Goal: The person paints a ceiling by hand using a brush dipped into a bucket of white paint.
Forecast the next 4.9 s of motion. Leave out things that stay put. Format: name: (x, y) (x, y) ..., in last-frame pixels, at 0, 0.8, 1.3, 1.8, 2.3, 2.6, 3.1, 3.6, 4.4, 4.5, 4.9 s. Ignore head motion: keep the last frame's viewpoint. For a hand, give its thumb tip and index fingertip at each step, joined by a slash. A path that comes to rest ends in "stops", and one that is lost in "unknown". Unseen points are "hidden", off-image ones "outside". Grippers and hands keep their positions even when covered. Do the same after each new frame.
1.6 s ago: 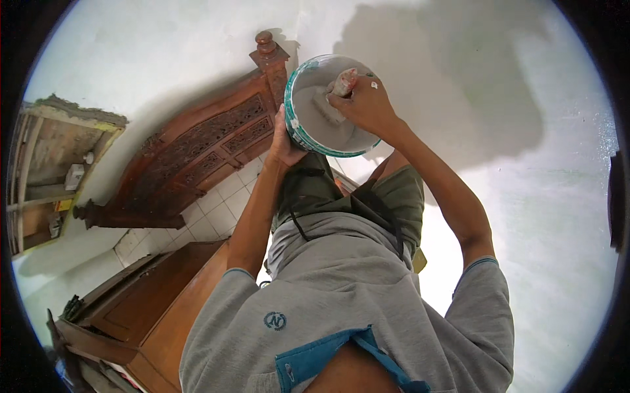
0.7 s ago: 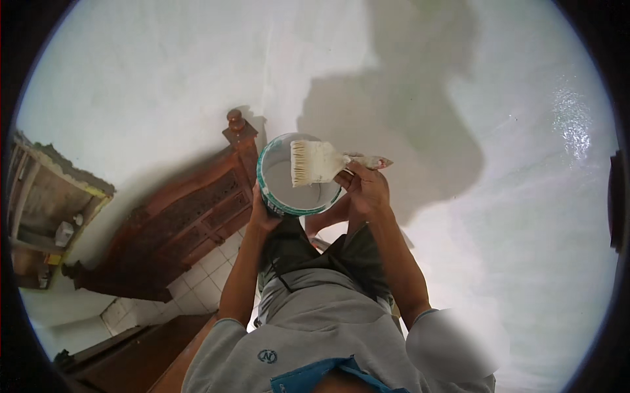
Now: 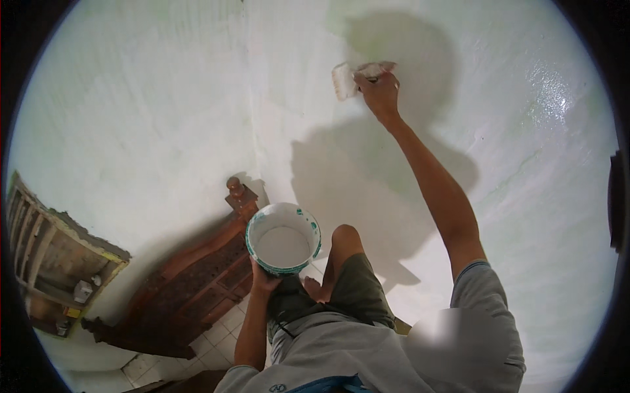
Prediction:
white and teal paint bucket: (283, 241) (247, 253) (256, 249) (261, 246) (260, 249) (263, 252) (265, 251) (272, 250) (273, 246) (275, 245) (283, 220)
wide paintbrush with red handle: (358, 78) (315, 94) (316, 124) (364, 55) (321, 114) (326, 93) (318, 174) (273, 231) (278, 222) (290, 219) (320, 193)
left hand: (252, 249)/(275, 240) (236, 268)/(250, 255) (235, 263)/(253, 249) (233, 262)/(252, 249) (232, 263)/(251, 250) (234, 265)/(252, 254) (234, 261)/(252, 251) (235, 258)/(251, 248) (235, 255)/(255, 246) (237, 255)/(255, 247) (250, 229)/(271, 219)
right hand: (359, 76)/(363, 70) (318, 94)/(313, 90) (323, 119)/(322, 116) (359, 61)/(354, 48) (321, 114)/(316, 112) (320, 104)/(321, 98) (317, 172)/(318, 166) (273, 236)/(274, 226) (283, 219)/(283, 214) (299, 214)/(298, 209) (335, 190)/(335, 181)

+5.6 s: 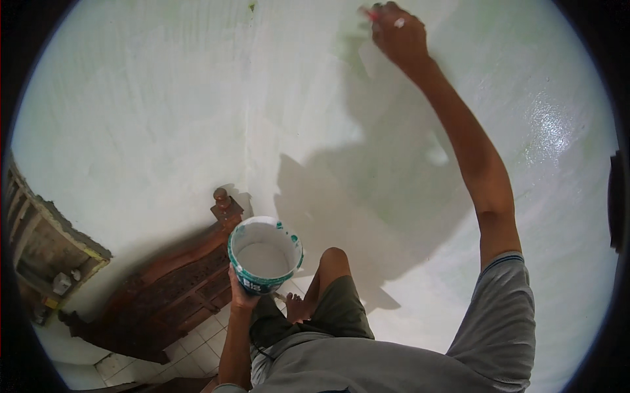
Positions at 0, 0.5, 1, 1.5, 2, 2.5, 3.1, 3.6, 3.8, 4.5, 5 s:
white and teal paint bucket: (265, 255) (267, 259) (261, 261) (260, 262) (255, 262) (254, 262) (233, 266) (233, 259) (229, 263) (244, 267) (249, 270)
wide paintbrush with red handle: (376, 16) (360, 30) (327, 103) (407, 30) (355, 140) (321, 210) (295, 273) (297, 267) (295, 268) (300, 272) (300, 275)
left hand: (235, 261)/(256, 251) (234, 267)/(254, 258) (230, 269)/(250, 259) (227, 271)/(249, 261) (227, 272)/(247, 262) (225, 274)/(244, 264) (223, 272)/(241, 265) (222, 272)/(238, 267) (222, 273)/(238, 268) (222, 277)/(235, 269) (225, 278)/(239, 270)
right hand: (381, 25)/(382, 18) (364, 37)/(361, 29) (334, 100)/(326, 92) (404, 34)/(397, 29) (411, 38)/(411, 35) (315, 213)/(316, 207) (292, 273)/(294, 268) (289, 272)/(286, 263) (291, 273)/(288, 264) (297, 273)/(298, 267) (297, 276)/(300, 273)

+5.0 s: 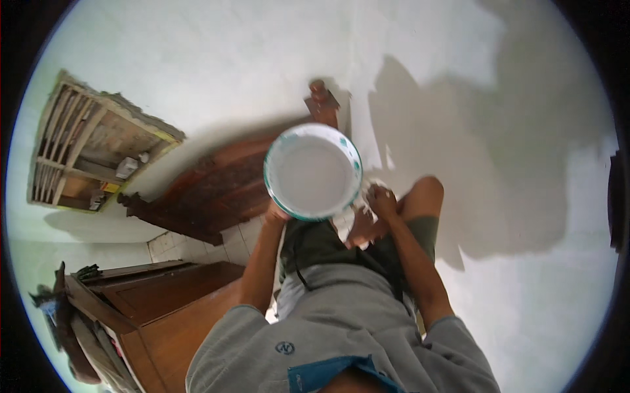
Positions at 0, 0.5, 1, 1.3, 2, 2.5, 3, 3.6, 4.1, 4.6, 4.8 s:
white and teal paint bucket: (312, 172) (320, 164) (322, 164) (318, 163) (312, 165) stops
left hand: (281, 175)/(301, 168) (283, 167)/(308, 162) (285, 163)/(311, 159) (279, 169)/(308, 164) (280, 167)/(306, 163) (284, 169)/(306, 164) (282, 166)/(306, 162) (282, 167)/(306, 162) (288, 165)/(306, 158) (284, 169)/(304, 163) (280, 171)/(303, 165)

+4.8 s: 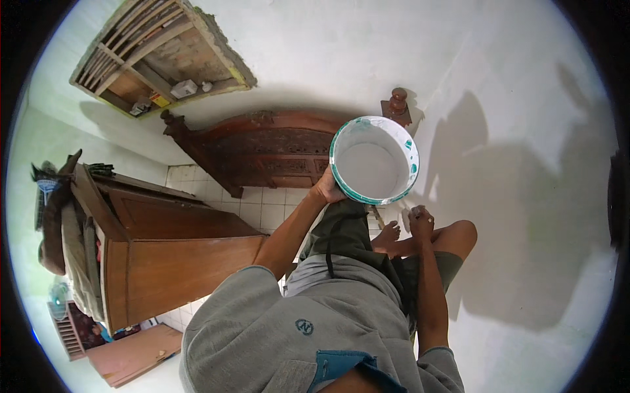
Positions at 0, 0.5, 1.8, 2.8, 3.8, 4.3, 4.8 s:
white and teal paint bucket: (374, 161) (377, 159) (358, 156) (349, 153) (348, 155) (345, 157) (367, 164)
wide paintbrush with red handle: (411, 215) (414, 215) (412, 211) (412, 212) (411, 210) (426, 203) (475, 193)
left hand: (345, 153)/(366, 156) (340, 150)/(364, 156) (336, 162)/(349, 160) (328, 163)/(344, 161) (329, 163)/(344, 162) (325, 161)/(344, 161) (336, 155)/(355, 158)
right hand: (410, 213)/(415, 208) (409, 215)/(414, 212) (409, 208)/(414, 205) (406, 209)/(410, 207) (406, 208)/(408, 206) (434, 203)/(435, 203) (486, 210)/(489, 205)

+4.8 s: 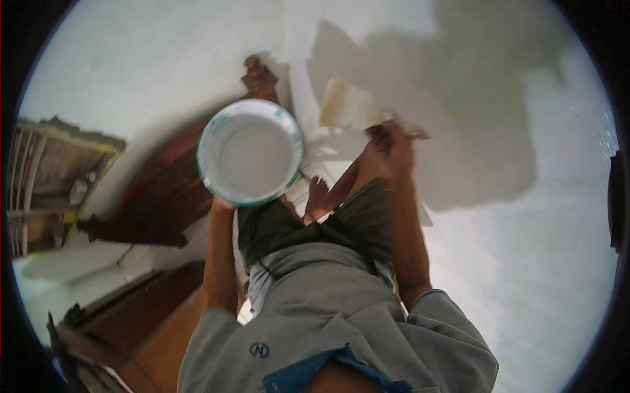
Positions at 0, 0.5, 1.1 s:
white and teal paint bucket: (250, 152) (274, 149) (282, 150)
wide paintbrush with red handle: (366, 113) (277, 130) (273, 140)
left hand: (217, 166)/(236, 156) (235, 152)/(258, 146) (234, 151)/(261, 146)
right hand: (388, 122)/(388, 115) (272, 135)/(280, 128) (266, 147)/(277, 136)

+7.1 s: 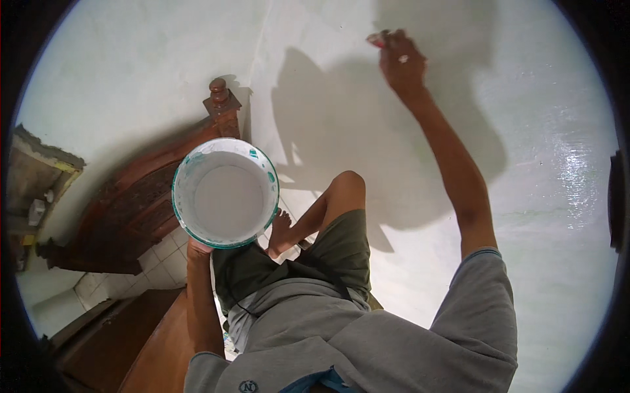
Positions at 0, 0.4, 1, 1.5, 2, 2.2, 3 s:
white and teal paint bucket: hidden hidden (226, 182) (228, 184) (243, 184) (246, 184) (257, 184)
wide paintbrush with red handle: (386, 41) (354, 99) (352, 139) (302, 171) (265, 174) (242, 178) (286, 167)
right hand: (386, 47)/(384, 39) (357, 100)/(355, 88) (368, 135)/(364, 129) (310, 166)/(308, 155) (261, 182)/(266, 169) (235, 189)/(249, 176) (302, 162)/(296, 151)

